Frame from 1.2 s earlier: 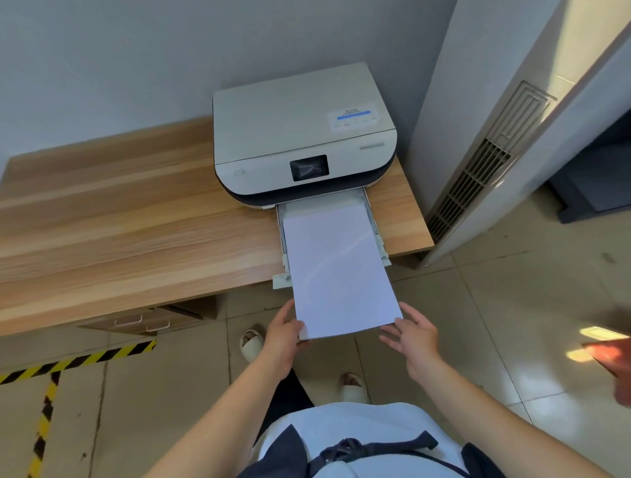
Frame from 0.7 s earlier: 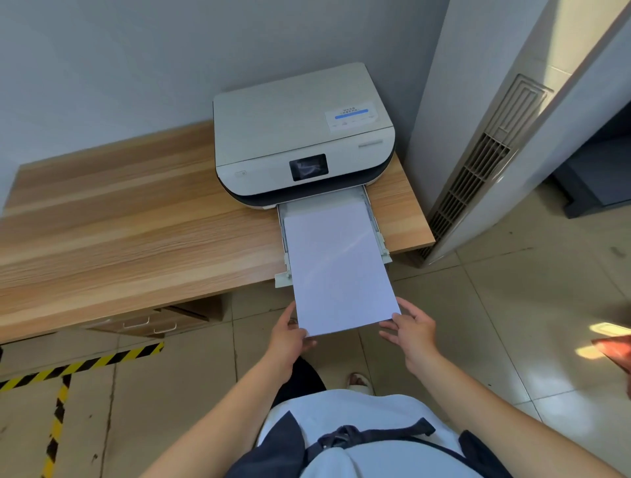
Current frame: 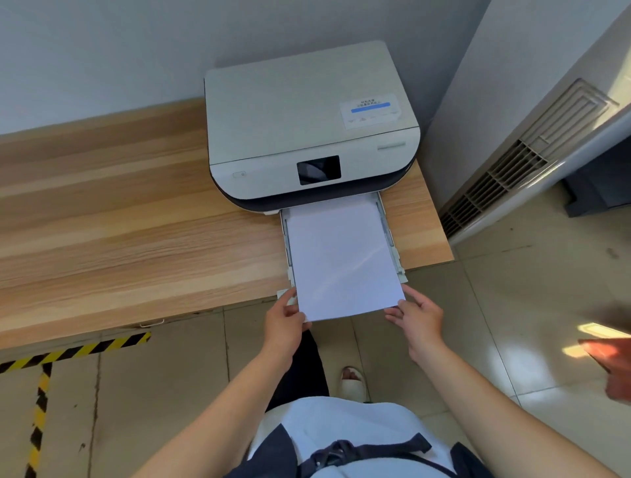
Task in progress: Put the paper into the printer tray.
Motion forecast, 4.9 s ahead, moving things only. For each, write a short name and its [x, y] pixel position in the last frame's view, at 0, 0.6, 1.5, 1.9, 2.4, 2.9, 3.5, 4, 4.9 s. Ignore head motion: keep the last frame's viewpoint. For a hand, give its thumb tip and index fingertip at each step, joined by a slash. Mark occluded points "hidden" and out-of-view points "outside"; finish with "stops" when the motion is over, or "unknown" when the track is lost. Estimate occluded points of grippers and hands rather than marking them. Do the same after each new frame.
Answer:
stack of white paper: [342, 255] [338, 236] stops
left hand: [300, 322]/[297, 291] [292, 278]/[290, 252] [315, 317]/[318, 280] [304, 316]/[307, 277] [294, 305]/[294, 281] [278, 229]/[281, 231] [272, 220]/[286, 228] [267, 216]/[275, 226] [264, 286]/[270, 292]
right hand: [403, 305]/[400, 287] [391, 271]/[394, 254] [384, 306]/[383, 273] [394, 308]/[393, 273] [396, 287]/[392, 266] [389, 227]/[389, 210] [396, 212]/[396, 206] [402, 202]/[384, 209] [428, 277]/[410, 282]

